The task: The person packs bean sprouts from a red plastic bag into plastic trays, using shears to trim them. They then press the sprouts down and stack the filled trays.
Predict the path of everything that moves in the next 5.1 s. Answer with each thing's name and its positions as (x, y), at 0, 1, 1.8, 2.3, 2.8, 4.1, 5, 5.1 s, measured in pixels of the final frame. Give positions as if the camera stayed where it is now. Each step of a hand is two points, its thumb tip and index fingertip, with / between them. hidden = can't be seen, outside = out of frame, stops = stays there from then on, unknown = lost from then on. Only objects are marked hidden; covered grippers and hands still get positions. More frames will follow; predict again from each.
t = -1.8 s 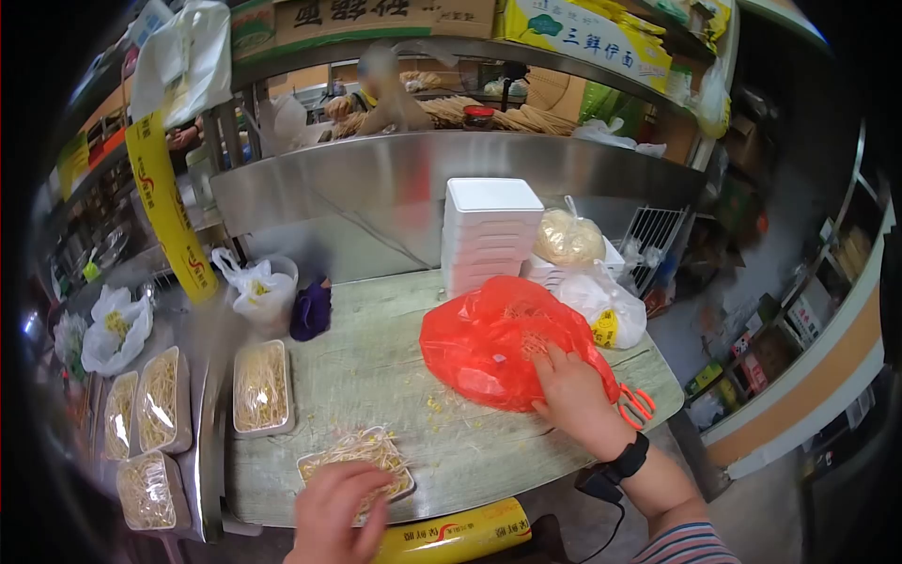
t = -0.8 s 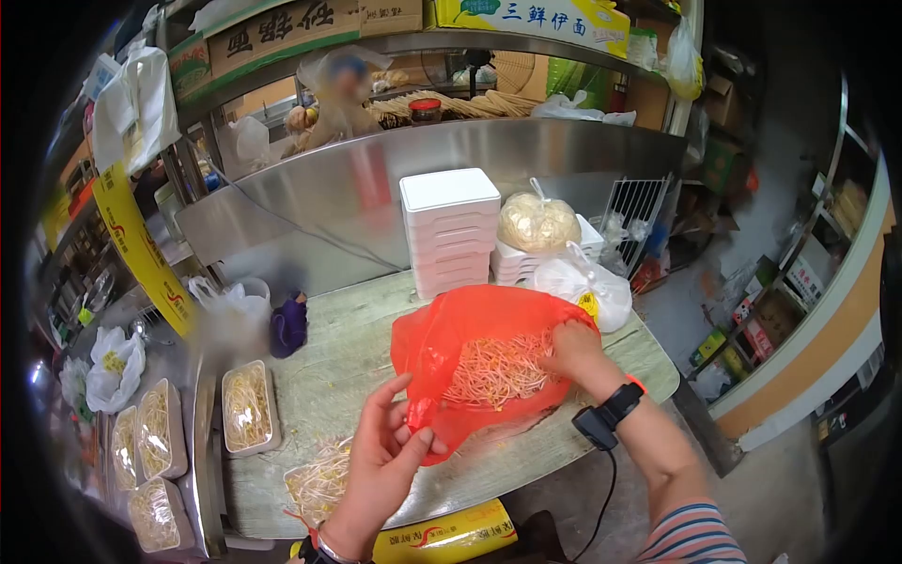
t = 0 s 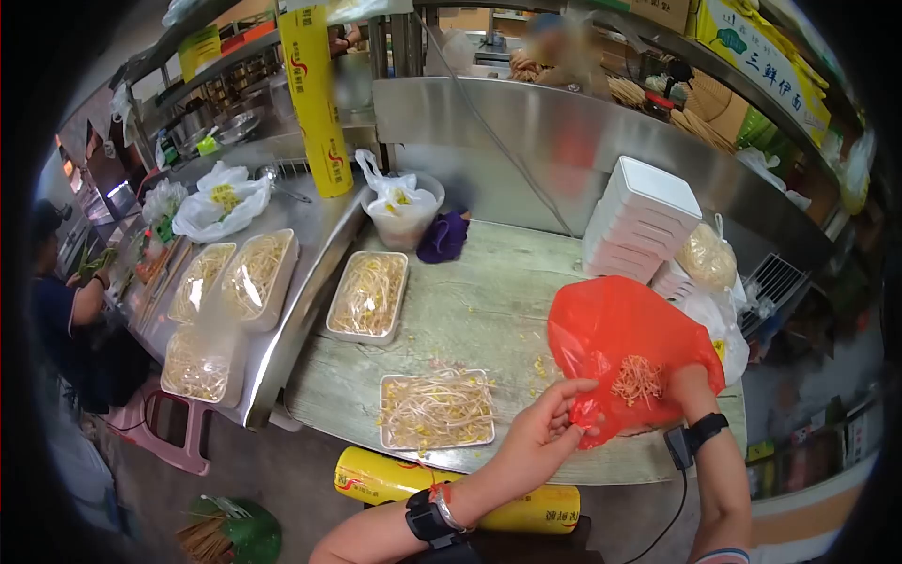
white tray of bean sprouts, unwrapped: (437, 410) (437, 410) (437, 410) (437, 410) (437, 410) (436, 411) (459, 402) (459, 403)
handful of bean sprouts: hidden hidden (633, 351) (635, 356) (654, 367) (442, 390) hidden hidden
left hand: (582, 429)/(593, 382) (587, 412)/(588, 372) (581, 411)/(586, 372) (581, 407)/(588, 368) (568, 423)/(576, 384) (420, 424)/(424, 383) (473, 443)/(470, 365) (470, 439)/(470, 370)
right hand: (664, 392)/(672, 382) (649, 388)/(653, 356) (640, 355)/(650, 348) (649, 355)/(648, 343) (666, 380)/(666, 372) (459, 412)/(449, 383) (541, 394)/(537, 384) (541, 397)/(537, 387)

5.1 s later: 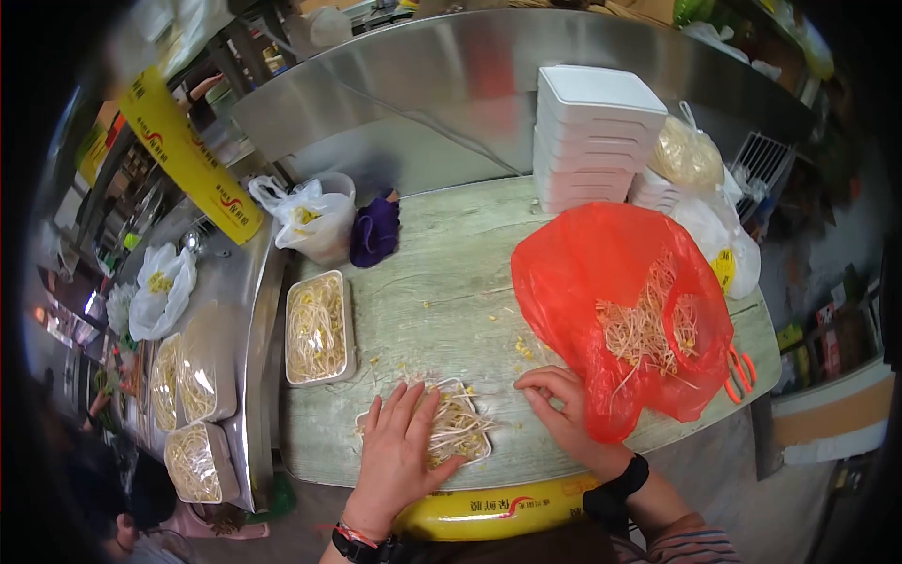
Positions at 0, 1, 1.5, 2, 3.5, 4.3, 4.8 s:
white tray of bean sprouts, unwrapped: (440, 426) (440, 428) (448, 432) (430, 430) (440, 430) (432, 441) (421, 445)
left hand: (462, 463)/(435, 393) (462, 457)/(432, 394) (472, 445)/(443, 389) (456, 428)/(448, 396) (448, 431)/(438, 394) (425, 438)/(412, 400) (392, 454)/(385, 426)
right hand: (528, 394)/(520, 384) (507, 433)/(492, 390) (498, 418)/(484, 383) (563, 368)/(563, 368) (501, 417)/(487, 383) (517, 386)/(514, 374) (446, 432)/(438, 419)

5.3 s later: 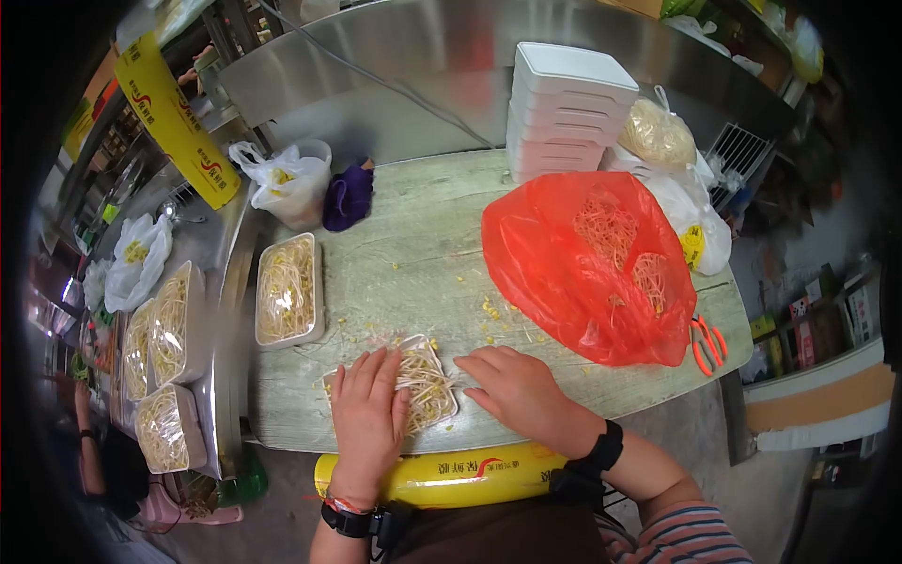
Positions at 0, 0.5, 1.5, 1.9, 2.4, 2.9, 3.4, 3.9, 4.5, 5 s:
white tray of bean sprouts, unwrapped: (406, 388) (390, 394) (355, 406) (353, 410) (358, 407) (351, 413) (367, 405) (362, 398) (362, 398) (356, 407)
long bean sprout: hidden hidden hidden (320, 424) (280, 466) (334, 408) hidden hidden hidden hidden
long bean sprout: hidden hidden hidden hidden hidden hidden hidden hidden (329, 369) (315, 390)
right hand: (469, 394)/(462, 364) (518, 358)/(517, 352) (411, 415)/(392, 390) (367, 451)/(328, 403) (367, 448)/(335, 400) (379, 415)/(372, 386) (417, 393)/(410, 369) (391, 340)/(391, 318) (406, 351)/(401, 333) (360, 440)/(334, 386)

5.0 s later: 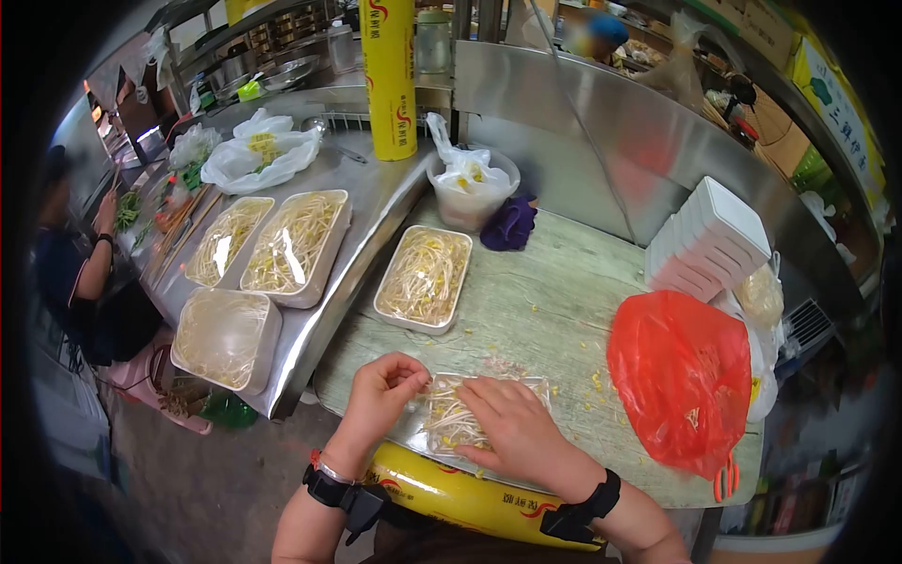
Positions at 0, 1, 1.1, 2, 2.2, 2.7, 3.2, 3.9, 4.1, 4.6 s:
white tray of bean sprouts, unwrapped: (472, 417) (494, 434) (494, 434) (497, 419) (506, 416) (517, 413) (504, 412) (504, 417) stops
long bean sprout: (430, 384) (498, 419) (500, 420) hidden hidden hidden hidden hidden hidden hidden
left hand: (425, 377)/(424, 374) (448, 407)/(434, 379) (451, 407)/(438, 374) (443, 429)/(445, 412) (458, 427)/(457, 397) (525, 462)/(520, 379) (523, 445)/(514, 384) (520, 442)/(510, 385) (519, 442)/(509, 385) (501, 457)/(498, 390)
right hand: (462, 448)/(464, 390) (533, 432)/(528, 422) (542, 429)/(540, 419) (550, 412)/(557, 397) (589, 388)/(588, 376) (570, 394)/(565, 370) (520, 426)/(530, 389) (517, 417)/(518, 391) (513, 420)/(518, 387) (524, 436)/(532, 400)

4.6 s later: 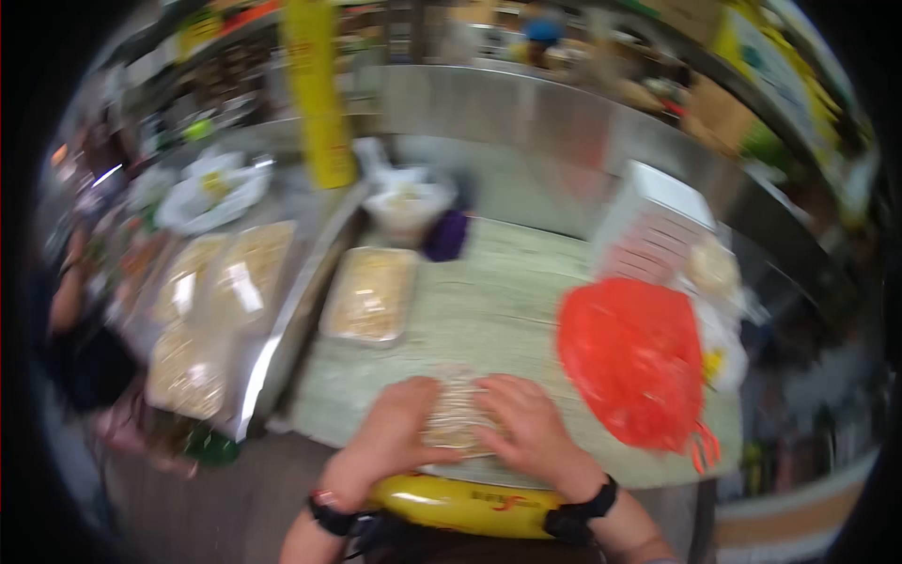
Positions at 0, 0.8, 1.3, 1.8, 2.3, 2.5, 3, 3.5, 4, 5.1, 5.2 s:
white tray of bean sprouts, unwrapped: (455, 417) (456, 423) (447, 426) (447, 424) (452, 421) (453, 421) (450, 419) (453, 421) (430, 421) stops
left hand: (455, 454)/(441, 390) (438, 485)/(444, 410) (444, 454)/(444, 396) (445, 455)/(443, 395) (444, 451)/(443, 394) (443, 451)/(443, 393) (443, 450)/(443, 392) (442, 465)/(445, 401) (408, 474)/(392, 404) (357, 431)/(353, 409) (356, 431)/(358, 414)
right hand: (471, 430)/(474, 395) (576, 480)/(582, 459) (461, 462)/(454, 398) (473, 448)/(450, 393) (483, 453)/(458, 394) (472, 453)/(459, 388) (466, 446)/(451, 388) (475, 453)/(459, 393) (453, 458)/(444, 391) (461, 450)/(442, 393) (460, 451)/(442, 394)

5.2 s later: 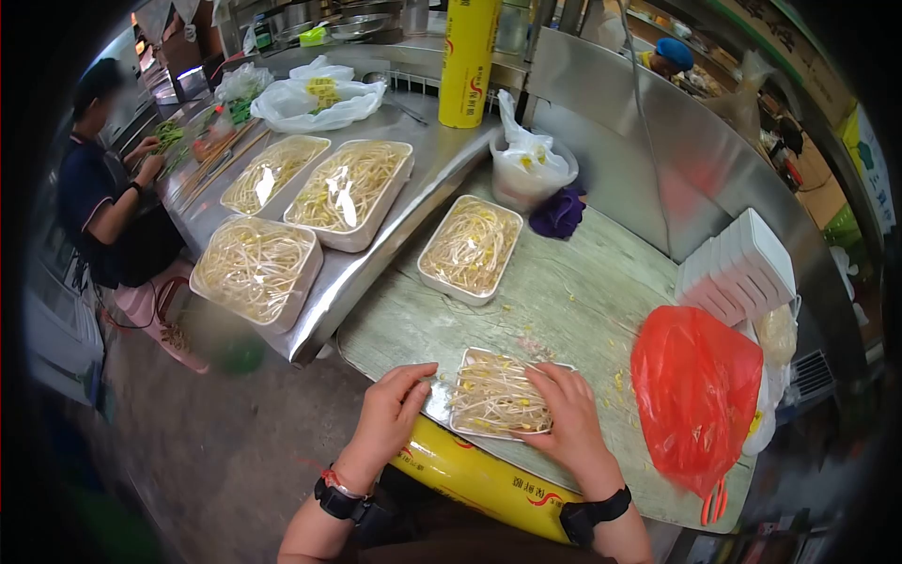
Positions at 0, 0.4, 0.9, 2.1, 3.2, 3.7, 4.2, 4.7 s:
left hand: (426, 386)/(433, 368) (448, 385)/(448, 378) (459, 398)/(463, 391) (460, 412)/(458, 403) (467, 362)/(468, 358) (468, 378)/(470, 348) (419, 383)/(425, 362) (440, 391)/(438, 363)

